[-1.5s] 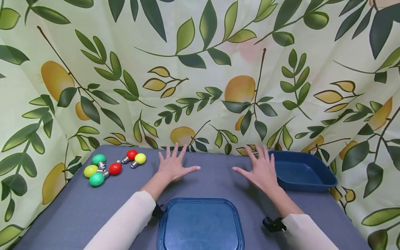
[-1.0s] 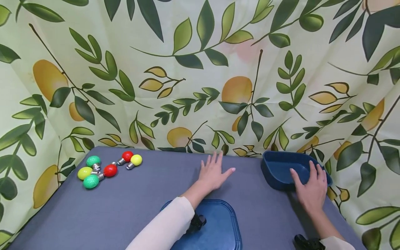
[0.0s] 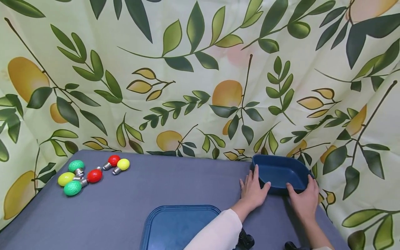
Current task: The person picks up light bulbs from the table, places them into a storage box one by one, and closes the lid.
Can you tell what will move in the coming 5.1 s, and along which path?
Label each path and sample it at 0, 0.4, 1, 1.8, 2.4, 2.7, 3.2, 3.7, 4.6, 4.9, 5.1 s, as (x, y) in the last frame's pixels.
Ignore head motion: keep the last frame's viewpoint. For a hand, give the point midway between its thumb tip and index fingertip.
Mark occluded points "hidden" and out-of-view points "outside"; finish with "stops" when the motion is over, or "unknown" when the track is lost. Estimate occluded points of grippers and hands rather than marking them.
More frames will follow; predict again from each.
dark blue storage box: (281, 174) (282, 176) (252, 173) (201, 169) (193, 171) (191, 167) (186, 163) stops
dark blue box lid: (182, 231) (182, 231) (182, 231) (182, 231) (188, 231) (187, 217) (185, 208) stops
yellow light bulb: (123, 165) (123, 165) (123, 165) (123, 165) (123, 165) (123, 165) (123, 165) (123, 165) (125, 164) (131, 165) (134, 166)
left hand: (267, 175) (263, 174) (231, 170) (177, 171) (168, 184) (168, 176) (163, 171) (162, 166) (131, 162) (132, 166) (135, 168)

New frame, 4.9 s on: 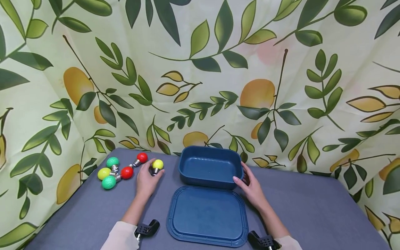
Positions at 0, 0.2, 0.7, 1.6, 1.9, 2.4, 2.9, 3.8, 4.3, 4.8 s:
yellow light bulb: (158, 165) (161, 166) (163, 168) (175, 156) (184, 155) (189, 161) (188, 165) (189, 168) (200, 171) (200, 171)
left hand: (159, 166) (162, 168) (164, 168) (176, 155) (186, 153) (190, 160) (190, 164) (190, 165) (187, 160) (168, 156)

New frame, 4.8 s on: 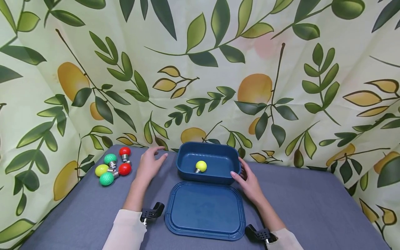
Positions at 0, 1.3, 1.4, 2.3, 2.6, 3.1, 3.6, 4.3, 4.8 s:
red light bulb: (125, 169) (133, 164) (134, 164) (143, 162) (153, 161) (163, 157) (170, 154) (179, 154) (183, 158)
left hand: (166, 152) (139, 160) (139, 160) (150, 159) (159, 155) (166, 151) (176, 153) (183, 154) (187, 158)

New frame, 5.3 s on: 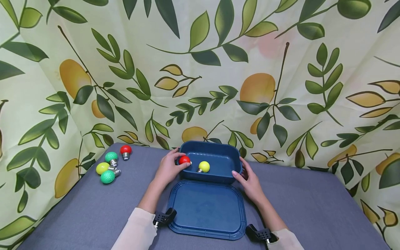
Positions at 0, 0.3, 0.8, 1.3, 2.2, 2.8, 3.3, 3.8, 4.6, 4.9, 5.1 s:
red light bulb: (126, 150) (126, 150) (126, 150) (126, 150) (126, 150) (126, 150) (126, 150) (123, 149) (138, 149) (147, 150) (157, 152)
left hand: (188, 160) (188, 163) (188, 162) (188, 162) (179, 154) (149, 149) (140, 150) (138, 148) (138, 149) (149, 150) (158, 152)

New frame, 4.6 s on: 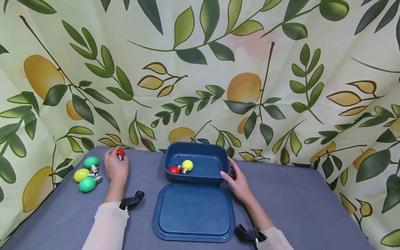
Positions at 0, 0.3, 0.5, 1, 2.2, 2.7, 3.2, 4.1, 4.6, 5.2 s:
red light bulb: (121, 153) (130, 153) (142, 155) (151, 158) (169, 150) (172, 154) (173, 157) (173, 161) (173, 160) (178, 158)
left hand: (121, 152) (133, 153) (143, 155) (153, 157) (171, 149) (174, 153) (176, 157) stops

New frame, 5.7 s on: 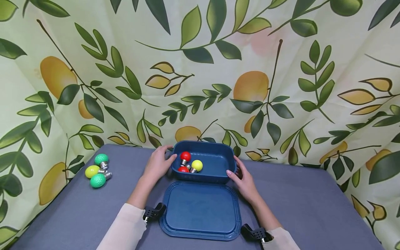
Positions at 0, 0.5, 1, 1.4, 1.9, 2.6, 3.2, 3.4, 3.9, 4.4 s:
green light bulb: (98, 181) (98, 181) (98, 181) (98, 181) hidden hidden (112, 179) (113, 179) (116, 179) (126, 179)
left hand: (175, 151) (167, 156) (147, 163) (130, 167) (113, 170) (114, 173) (117, 175) (118, 175) (123, 176) (135, 176)

